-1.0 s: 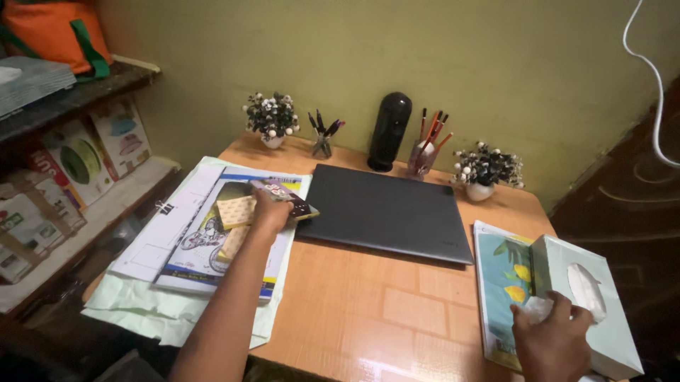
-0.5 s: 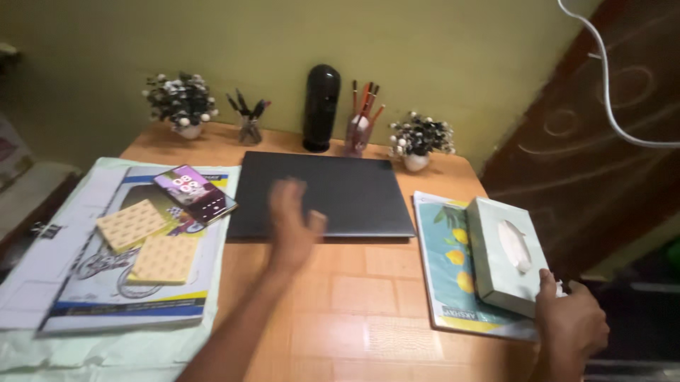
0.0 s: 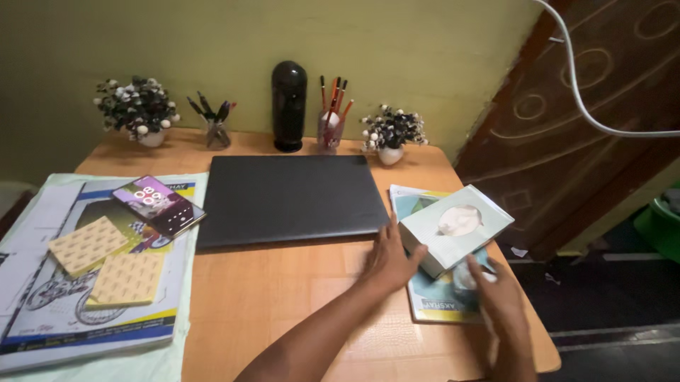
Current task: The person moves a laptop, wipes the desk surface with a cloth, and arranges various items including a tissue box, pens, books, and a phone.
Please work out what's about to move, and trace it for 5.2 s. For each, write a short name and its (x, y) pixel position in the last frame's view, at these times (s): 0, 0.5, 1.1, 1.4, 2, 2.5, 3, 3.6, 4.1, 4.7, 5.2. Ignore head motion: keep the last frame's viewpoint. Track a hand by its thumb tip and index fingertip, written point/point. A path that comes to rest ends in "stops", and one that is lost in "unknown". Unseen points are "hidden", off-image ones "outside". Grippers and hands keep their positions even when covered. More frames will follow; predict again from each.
pale green tissue box: (455, 228) (409, 231) (158, 224) (136, 228) stops
teal notebook with yellow tulips: (444, 263) (444, 263) (444, 263) (444, 263) (440, 254) (445, 267) (452, 267) (398, 229) (268, 203) stops
crumpled white wiping tissue: (470, 276) (451, 320) (367, 295) (373, 291) (499, 289) (495, 311) (512, 293) (458, 263) (305, 332) (292, 268) (434, 268)
left hand: (427, 251)/(391, 215) (390, 248)/(376, 248) (106, 274)/(90, 272) (168, 269)/(142, 250) (414, 286)/(396, 265) (409, 289)/(395, 268) (424, 312)/(400, 271) (346, 252)/(349, 239) (256, 230)/(221, 205) (298, 266)/(290, 231) (295, 256)/(280, 230)
right hand: (469, 260)/(492, 262) (437, 265)/(443, 250) (346, 294)/(347, 274) (356, 293)/(365, 273) (476, 288)/(509, 286) (483, 291)/(489, 299) (494, 285)/(507, 295) (442, 252)/(434, 259) (278, 373)/(268, 338) (261, 328)/(243, 302) (384, 278)/(406, 244)

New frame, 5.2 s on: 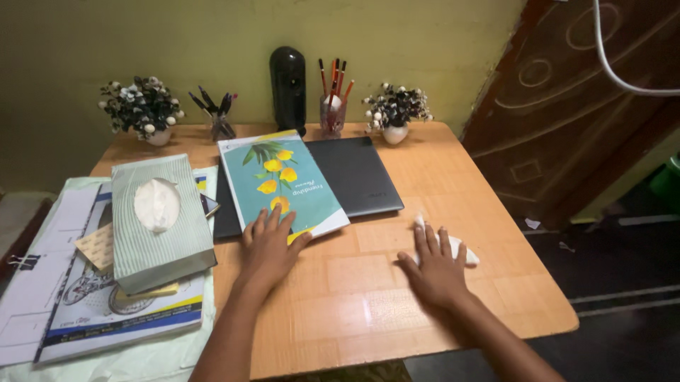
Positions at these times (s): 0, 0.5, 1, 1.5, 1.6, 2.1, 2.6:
crumpled white wiping tissue: (446, 244) (350, 331) (405, 277) (567, 289) (544, 281) (418, 209) (387, 149)
left hand: (309, 237)/(293, 213) (339, 245)/(328, 228) (348, 247)/(335, 229) (406, 329)/(398, 263) (417, 317)/(404, 252) (413, 218)/(389, 188) (417, 218)/(406, 187)
right hand: (397, 256)/(418, 222) outside/(324, 340) (367, 322)/(372, 271) (511, 292)/(530, 258) (487, 289)/(504, 252) (427, 227)/(417, 209) (390, 165)/(387, 148)

